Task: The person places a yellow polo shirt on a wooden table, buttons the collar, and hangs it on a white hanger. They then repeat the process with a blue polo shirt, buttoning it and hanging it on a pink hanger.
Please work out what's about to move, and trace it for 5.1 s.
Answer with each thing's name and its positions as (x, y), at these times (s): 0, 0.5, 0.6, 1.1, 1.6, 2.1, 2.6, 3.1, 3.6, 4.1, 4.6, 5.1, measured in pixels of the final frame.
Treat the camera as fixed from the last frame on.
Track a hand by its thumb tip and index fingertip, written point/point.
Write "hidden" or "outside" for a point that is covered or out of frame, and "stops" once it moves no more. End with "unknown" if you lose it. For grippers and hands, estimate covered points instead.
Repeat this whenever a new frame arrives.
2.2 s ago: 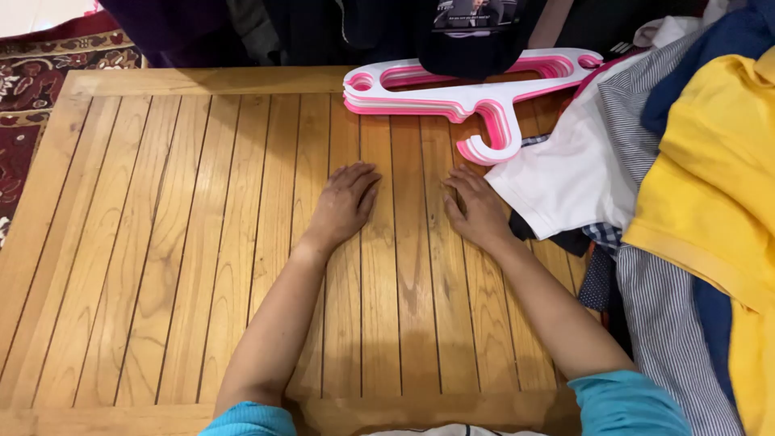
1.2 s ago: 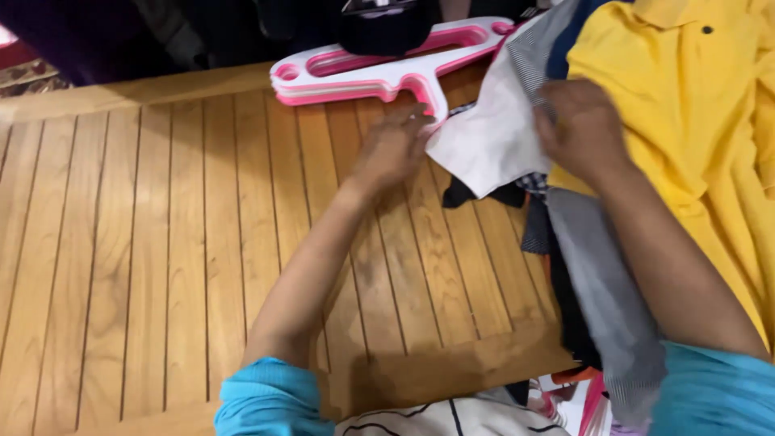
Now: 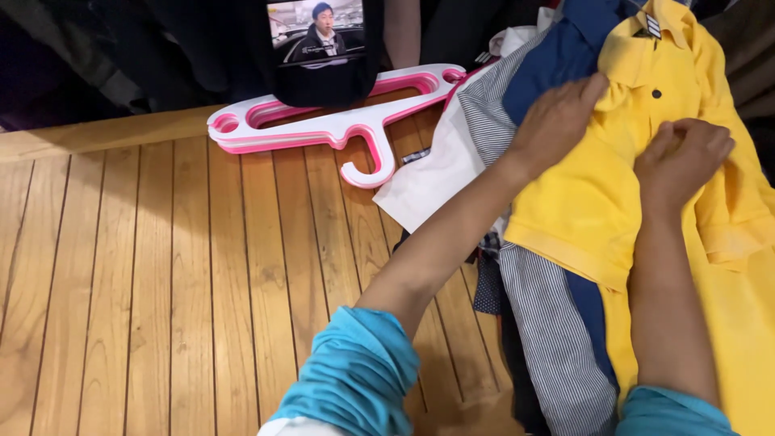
yellow polo shirt: (696, 212) (617, 207) (621, 224) (524, 267) (388, 296) (316, 284) (312, 296) (303, 326) (302, 314) (310, 312) (305, 324) (303, 328)
left hand: (583, 104)/(595, 100) (544, 234)/(549, 200) (503, 244)/(503, 220) (326, 237)/(338, 219) (170, 229)/(173, 221) (142, 214)/(125, 188) (237, 309)/(232, 309) (244, 237)/(219, 194) (235, 224)/(221, 196) (257, 222)/(262, 204) (269, 235)/(262, 229) (264, 227)/(269, 221)
right hand: (670, 120)/(677, 131) (610, 150)/(654, 118) (645, 167)/(649, 132) (589, 198)/(577, 172) (429, 230)/(404, 208) (409, 222)/(399, 197) (351, 275)/(355, 268) (286, 245)/(280, 216) (310, 217)/(308, 207) (287, 226)/(271, 207) (281, 226)/(276, 220) (282, 223)/(276, 210)

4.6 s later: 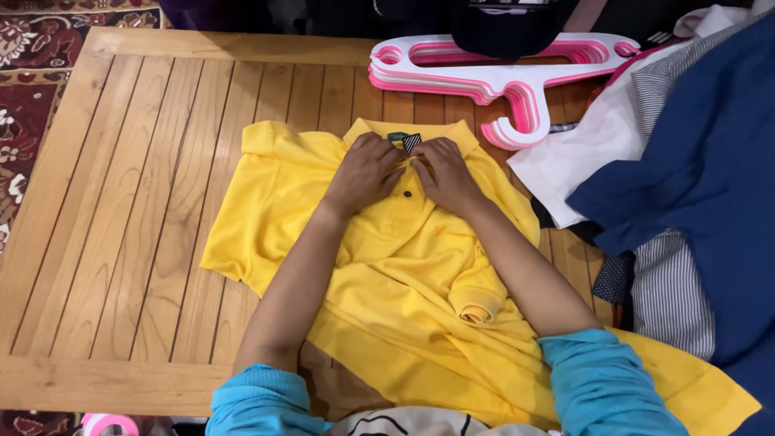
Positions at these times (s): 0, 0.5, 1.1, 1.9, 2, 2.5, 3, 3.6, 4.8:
left hand: (405, 168)/(400, 160) (409, 157)/(414, 153) (409, 164)/(410, 153) (413, 167)/(416, 150) (408, 167)/(410, 151) (385, 142)/(385, 135) (405, 164)/(406, 158) (403, 172)/(403, 161) (375, 158)/(378, 138)
right hand: (415, 163)/(412, 156) (416, 160)/(415, 145) (414, 161)/(417, 155) (415, 168)/(411, 159) (413, 175)/(408, 158) (417, 159)/(419, 149) (423, 162)/(420, 148) (412, 174)/(409, 161) (422, 185)/(423, 172)

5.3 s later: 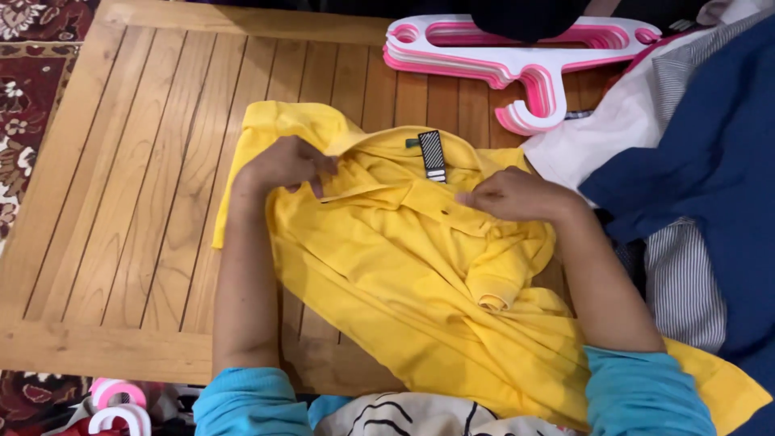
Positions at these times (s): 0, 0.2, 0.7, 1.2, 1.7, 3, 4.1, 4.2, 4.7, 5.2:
yellow polo shirt: (406, 266) (404, 266) (397, 255) (403, 256) (412, 254) (403, 210) (411, 266) (410, 265) (416, 262) (419, 259)
left hand: (309, 175)/(336, 174) (367, 149)/(353, 108) (325, 90)/(318, 77) (350, 148)/(340, 128) (347, 286)/(331, 273) (314, 214)/(313, 196) (391, 155)/(357, 120) (388, 152)/(357, 115) (362, 131)/(357, 111) (372, 144)/(364, 112)
right hand: (471, 203)/(479, 216) (454, 199)/(458, 197) (459, 182)/(469, 178) (484, 209)/(477, 174) (503, 247)/(488, 215) (521, 224)/(514, 213) (470, 199)/(458, 161) (463, 195)/(446, 159) (488, 194)/(484, 184) (535, 142)/(534, 130)

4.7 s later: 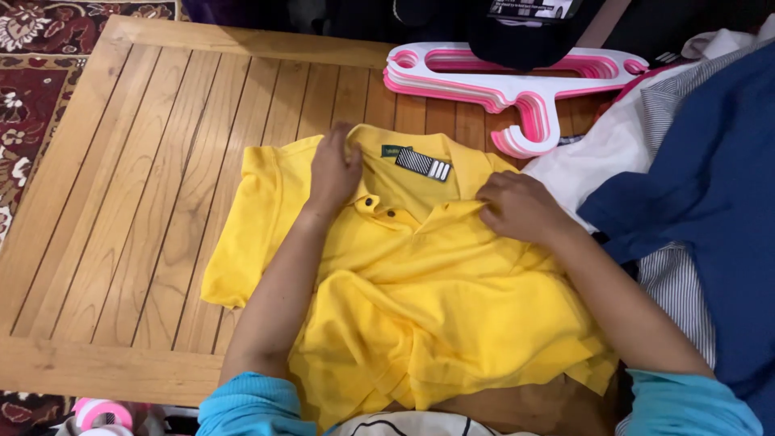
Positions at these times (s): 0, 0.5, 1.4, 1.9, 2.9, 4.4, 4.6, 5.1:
white plastic hanger: (522, 85) (522, 88) (465, 174) (483, 173) (516, 156) (465, 196) (448, 200) (411, 162)
left hand: (360, 147)/(355, 127) (370, 159)/(362, 128) (353, 126)/(283, 110) (372, 159)/(352, 128) (333, 145)/(336, 126) (424, 178)/(413, 174) (412, 186)/(394, 174) (368, 158)/(348, 163)
right hand: (483, 211)/(479, 201) (529, 161)/(527, 150) (459, 256)/(477, 247) (507, 190)/(520, 174) (534, 177)/(549, 164) (467, 206)/(477, 195) (495, 203)/(471, 204) (462, 191)/(483, 164)

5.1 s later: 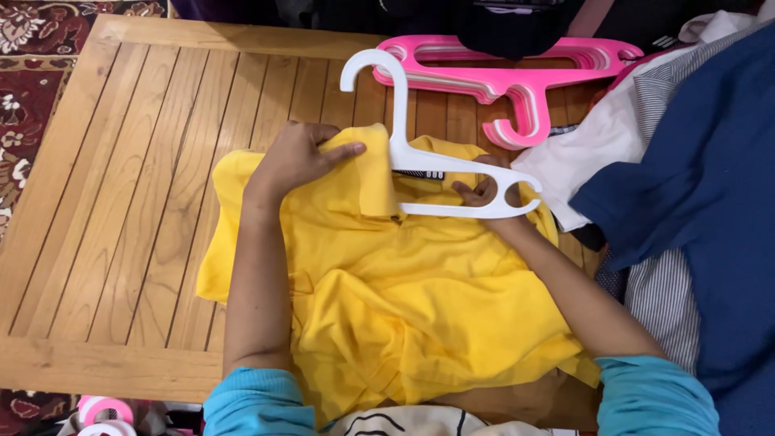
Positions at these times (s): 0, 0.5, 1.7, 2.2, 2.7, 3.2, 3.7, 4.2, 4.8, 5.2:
yellow polo shirt: (394, 266) (393, 262) (392, 258) (393, 252) (406, 261) (405, 255) (397, 270) (383, 267) stops
white plastic hanger: (400, 157) (363, 124) (349, 129) (362, 121) (431, 148) (423, 125) (363, 150) (373, 151) stops
left hand: (357, 154)/(337, 160) (320, 133)/(300, 143) (306, 136)/(287, 145) (321, 125)/(287, 127) (388, 150)/(360, 141) (327, 118)/(302, 129) (258, 153)/(243, 154) (367, 243)/(361, 208) (380, 220)/(371, 221) (378, 191)/(370, 162)
right hand: (456, 185)/(477, 158) (502, 161)/(504, 150) (511, 152)/(510, 142) (533, 142)/(529, 142) (464, 205)/(455, 175) (523, 153)/(519, 130) (446, 162)/(440, 147) (431, 232)/(428, 198) (418, 268)/(425, 248) (415, 288)/(418, 283)

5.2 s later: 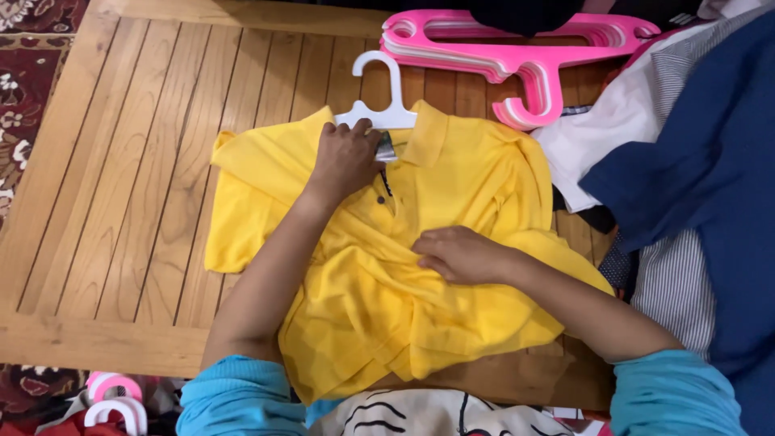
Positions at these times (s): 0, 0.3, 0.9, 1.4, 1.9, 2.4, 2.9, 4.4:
left hand: (384, 169)/(376, 139) (353, 153)/(356, 138) (374, 160)/(376, 154) (389, 162)/(397, 157) (389, 156)/(399, 140) (389, 163)/(403, 145) (397, 157)/(400, 150) (401, 160)/(400, 142)
right hand: (422, 265)/(425, 261) (438, 210)/(437, 207) (408, 159)/(403, 154) (400, 161)/(393, 156) (398, 164)/(395, 159) (396, 165)/(399, 161) (402, 161)/(397, 153) (408, 153)/(412, 142)

